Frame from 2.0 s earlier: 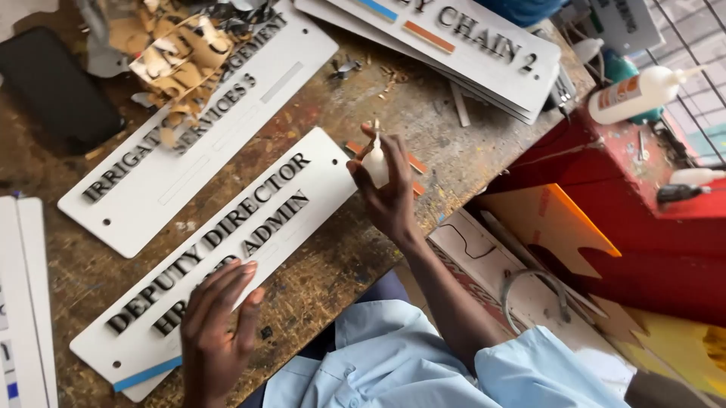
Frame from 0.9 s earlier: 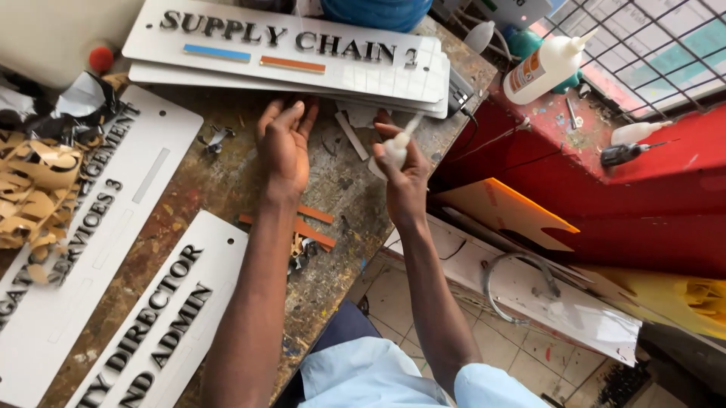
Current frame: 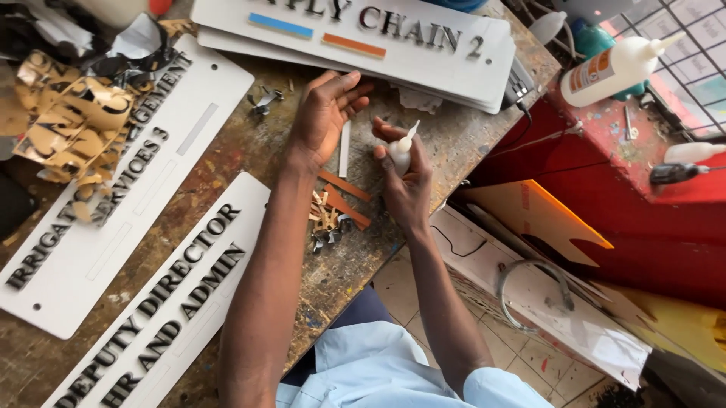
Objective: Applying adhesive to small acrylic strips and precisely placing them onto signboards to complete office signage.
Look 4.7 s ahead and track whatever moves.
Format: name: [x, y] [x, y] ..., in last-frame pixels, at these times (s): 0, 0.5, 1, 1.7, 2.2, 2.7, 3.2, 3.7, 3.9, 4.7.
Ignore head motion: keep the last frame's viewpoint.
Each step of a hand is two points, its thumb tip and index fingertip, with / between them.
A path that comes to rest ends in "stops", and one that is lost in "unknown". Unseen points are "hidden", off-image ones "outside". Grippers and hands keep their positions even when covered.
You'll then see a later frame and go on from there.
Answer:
small white glue bottle: [400, 153] [380, 160] [353, 158] [183, 357] [339, 266] [385, 237] [379, 225] [376, 210] [372, 234] [331, 259]
blue acrylic strip with white back: [345, 148] [337, 151] [314, 172] [146, 388] [310, 249] [365, 210] [346, 203] [334, 199] stops
stack of white Supply Chain 2 signs: [357, 34] [366, 69] stops
bunch of brown and black paper scraps: [327, 221] [327, 221] [327, 221] [327, 221] [327, 221] [328, 230] [288, 238] [297, 239] [302, 234] [298, 258]
left hand: [358, 77]/[354, 83] [326, 154]/[330, 133] [250, 230]/[251, 212] [115, 385]/[123, 369] [286, 298]/[254, 268] [314, 240]/[321, 225] [281, 243]/[283, 231] [293, 251]/[282, 214] [299, 244]/[291, 215] [289, 262]/[295, 260]
right hand: [376, 150]/[381, 129] [353, 159]/[356, 153] [325, 171]/[333, 155] [175, 393]/[164, 359] [304, 271]/[320, 252] [352, 227]/[373, 218] [344, 220]/[362, 207] [354, 206]/[355, 195] [350, 229]/[351, 220] [311, 260]/[307, 249]

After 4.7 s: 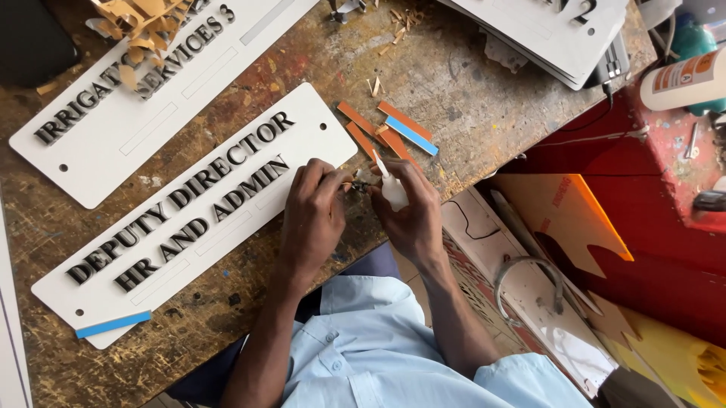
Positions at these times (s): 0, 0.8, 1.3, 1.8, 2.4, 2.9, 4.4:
small white glue bottle: [392, 189] [427, 159] [424, 134] [428, 131] [431, 132] [445, 149] [207, 276]
blue acrylic strip: [113, 324] [113, 324] [113, 324] [113, 324] [113, 324] [113, 324] [153, 314]
bunch of brown and black paper scraps: [354, 182] [366, 153] [367, 141] [368, 130] [385, 50] [381, 22] [381, 22]
left hand: [342, 185]/[349, 184] [384, 152]/[393, 131] [379, 135]/[383, 114] [385, 129]/[386, 117] [377, 57]/[388, 25] [342, 113]/[360, 89] [131, 345]/[126, 334]
right hand: [370, 186]/[372, 173] [383, 160]/[402, 133] [396, 123]/[409, 97] [398, 118]/[414, 91] [407, 117]/[422, 98] [416, 128]/[431, 114] [193, 286]/[170, 267]

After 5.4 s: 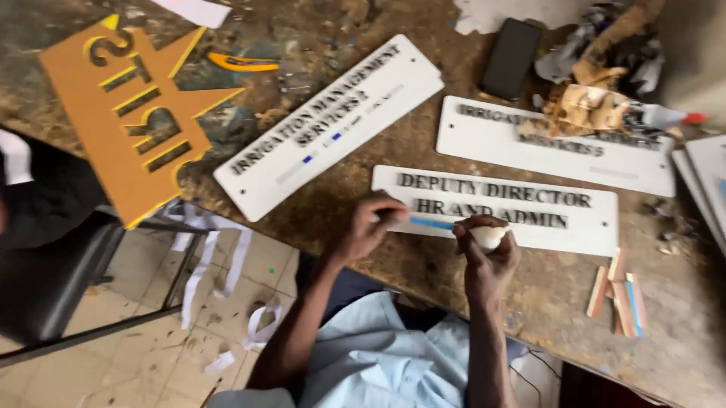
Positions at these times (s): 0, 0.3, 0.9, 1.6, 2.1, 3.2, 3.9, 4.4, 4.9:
small white glue bottle: [488, 236] [506, 248] [501, 215] [453, 238] [607, 264] [549, 239] [515, 237] [487, 231] [484, 231]
blue acrylic strip: [431, 224] [457, 235] [438, 186] [444, 181] [447, 186] [441, 197] [426, 173] stops
left hand: [404, 214]/[410, 210] [451, 248]/[461, 240] [428, 204]/[429, 194] [427, 202]/[427, 183] [429, 207]/[428, 188] [418, 211]/[418, 196] [410, 195]/[406, 178] [415, 194]/[416, 180] [417, 195]/[418, 182]
right hand: [457, 226]/[475, 221] [473, 238]/[491, 231] [488, 220]/[515, 189] [434, 239]/[447, 221] [589, 261]/[630, 249] [554, 243]/[540, 234] [509, 239]/[517, 231] [485, 232]/[488, 225] [476, 233]/[482, 226]

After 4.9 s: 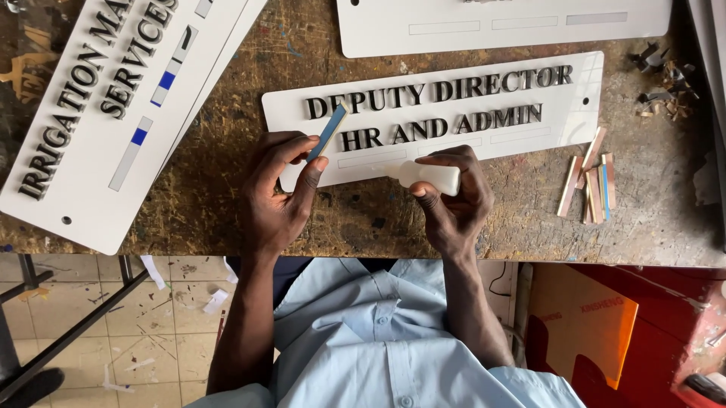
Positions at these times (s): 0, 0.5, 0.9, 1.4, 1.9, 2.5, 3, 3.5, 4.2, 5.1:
small white glue bottle: [428, 177] [417, 178] [414, 181] [412, 180] [412, 180] [430, 180] [443, 179] [456, 180] [469, 180] [425, 183]
right hand: [418, 188]/[424, 164] [407, 187]/[415, 165] [402, 190]/[413, 166] [400, 190]/[411, 167] [396, 190]/[410, 168] [416, 187]/[428, 166] [428, 187]/[441, 168] [441, 186]/[452, 169] [457, 186]/[465, 168] [416, 190]/[428, 170]

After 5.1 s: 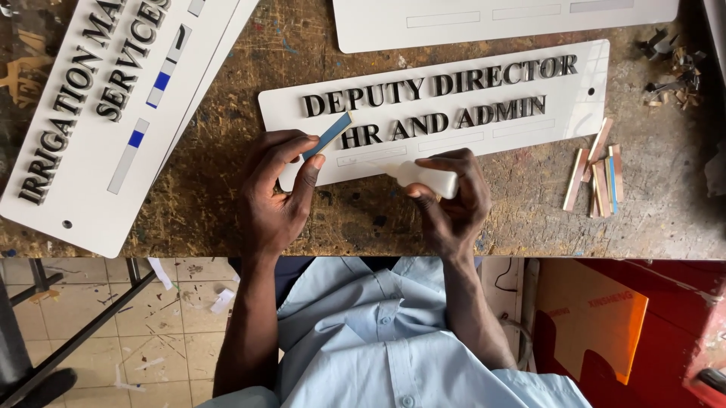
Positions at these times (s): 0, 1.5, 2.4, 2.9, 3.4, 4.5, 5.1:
small white glue bottle: [425, 179] [563, 163] stops
blue acrylic strip: [326, 136] [380, 160] [382, 171] [384, 170] [393, 176] [370, 156] [372, 155]
left hand: [319, 156]/[318, 139] [347, 169]/[361, 165] [351, 180]/[359, 174] [348, 177]/[358, 172] [356, 172]/[374, 168] [338, 167]/[342, 160] [335, 166]/[344, 160]
right hand: [416, 186]/[428, 166] [546, 205]/[537, 206] [416, 174]/[408, 169] [415, 175]/[408, 165] [415, 189]/[404, 174] [403, 152]/[401, 147] [405, 152]/[403, 146]

